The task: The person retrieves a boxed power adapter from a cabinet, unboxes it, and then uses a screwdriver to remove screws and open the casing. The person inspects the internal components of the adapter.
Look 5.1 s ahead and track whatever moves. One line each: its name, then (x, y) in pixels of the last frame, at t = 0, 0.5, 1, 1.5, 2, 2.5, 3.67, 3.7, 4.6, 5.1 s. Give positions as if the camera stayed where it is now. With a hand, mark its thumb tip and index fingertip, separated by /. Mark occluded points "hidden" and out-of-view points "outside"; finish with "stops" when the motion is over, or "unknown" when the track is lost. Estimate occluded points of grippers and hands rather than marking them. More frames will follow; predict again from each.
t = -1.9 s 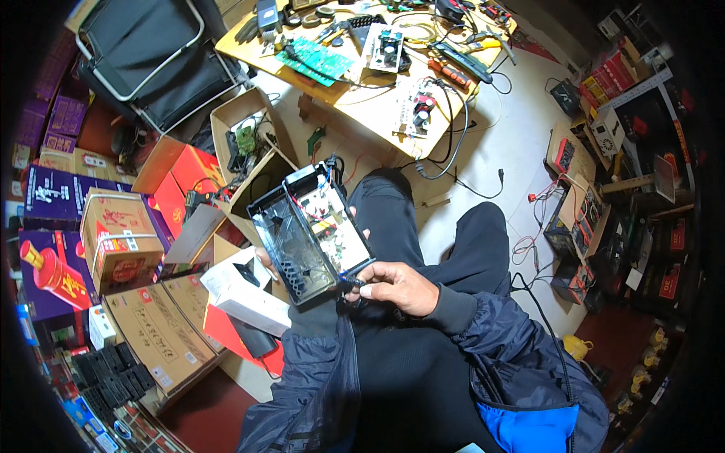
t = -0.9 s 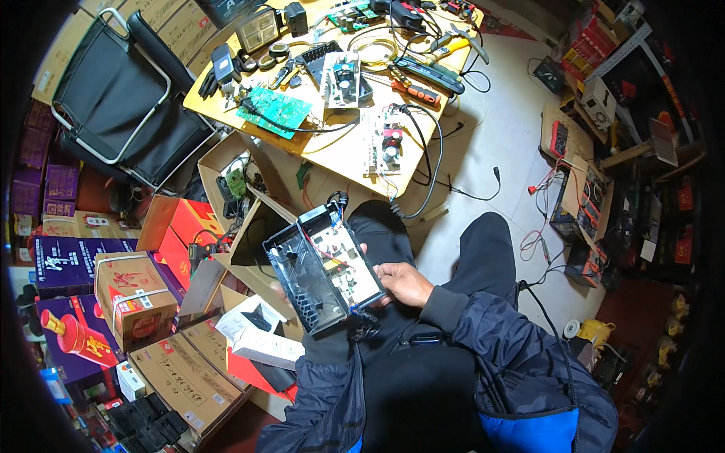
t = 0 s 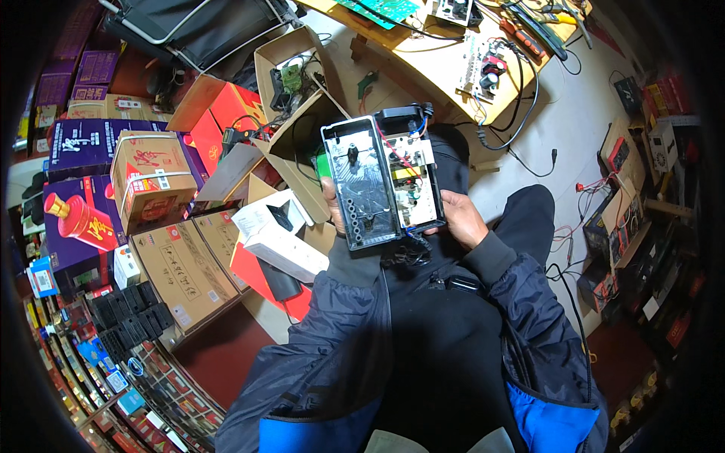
left hand: (322, 177)/(372, 143) (318, 182)/(374, 147) (310, 187)/(376, 143) (306, 189)/(379, 143) (307, 185)/(382, 143) (316, 184)/(363, 150) (304, 187)/(380, 143) stops

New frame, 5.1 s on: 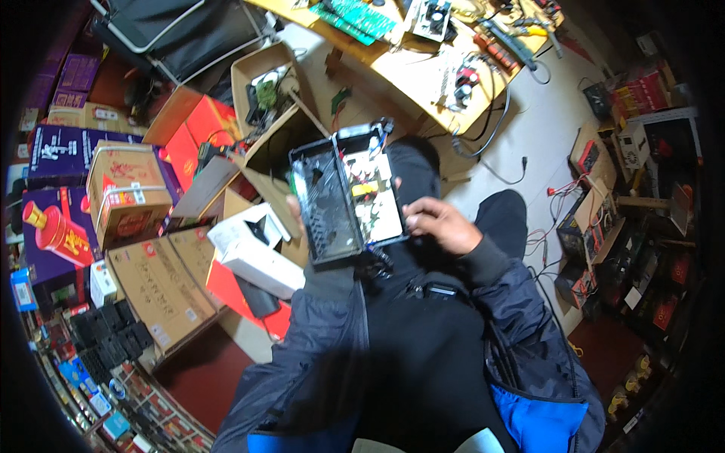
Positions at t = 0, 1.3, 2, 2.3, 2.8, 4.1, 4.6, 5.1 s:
open black power adapter: (349, 196) (368, 225) (369, 226) (371, 225) stops
left hand: (283, 200)/(357, 157) (306, 220)/(354, 187) (304, 219)/(354, 194) (305, 217)/(355, 191) (305, 217)/(355, 189) (322, 216)/(370, 189) (317, 216)/(366, 191) (319, 216)/(363, 192)
right hand: (410, 218)/(404, 217) (416, 223)/(414, 193) (413, 225)/(413, 195) (415, 223)/(414, 196) stops

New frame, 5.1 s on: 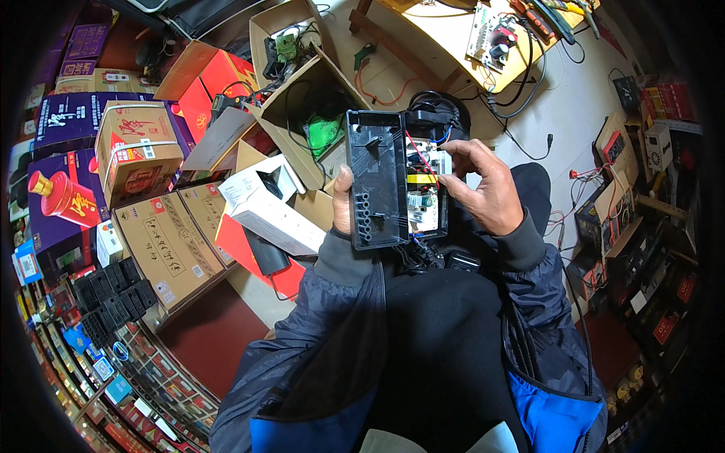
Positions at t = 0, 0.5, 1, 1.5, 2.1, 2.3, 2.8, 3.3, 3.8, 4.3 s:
open black power adapter: (400, 179) (402, 181) (401, 174) (404, 175) (402, 173) (398, 177) (401, 177) (410, 185) (410, 187) (417, 212)
left hand: (338, 166)/(387, 144) (344, 168)/(396, 146) (340, 151)/(390, 138) (347, 147)/(396, 138) (348, 157)/(391, 140) (330, 169)/(380, 141) (364, 195)/(394, 159) (355, 212)/(386, 167) (311, 158)/(358, 148) (347, 141)/(383, 154)
right hand: (445, 179)/(447, 150) (448, 181)/(449, 150) (442, 170)/(442, 148) (443, 168)/(440, 149) (447, 171)/(444, 150) (445, 176)/(442, 147) (450, 153)/(424, 152) (452, 149)/(431, 151) (449, 153)/(429, 152) (411, 171)/(412, 167)

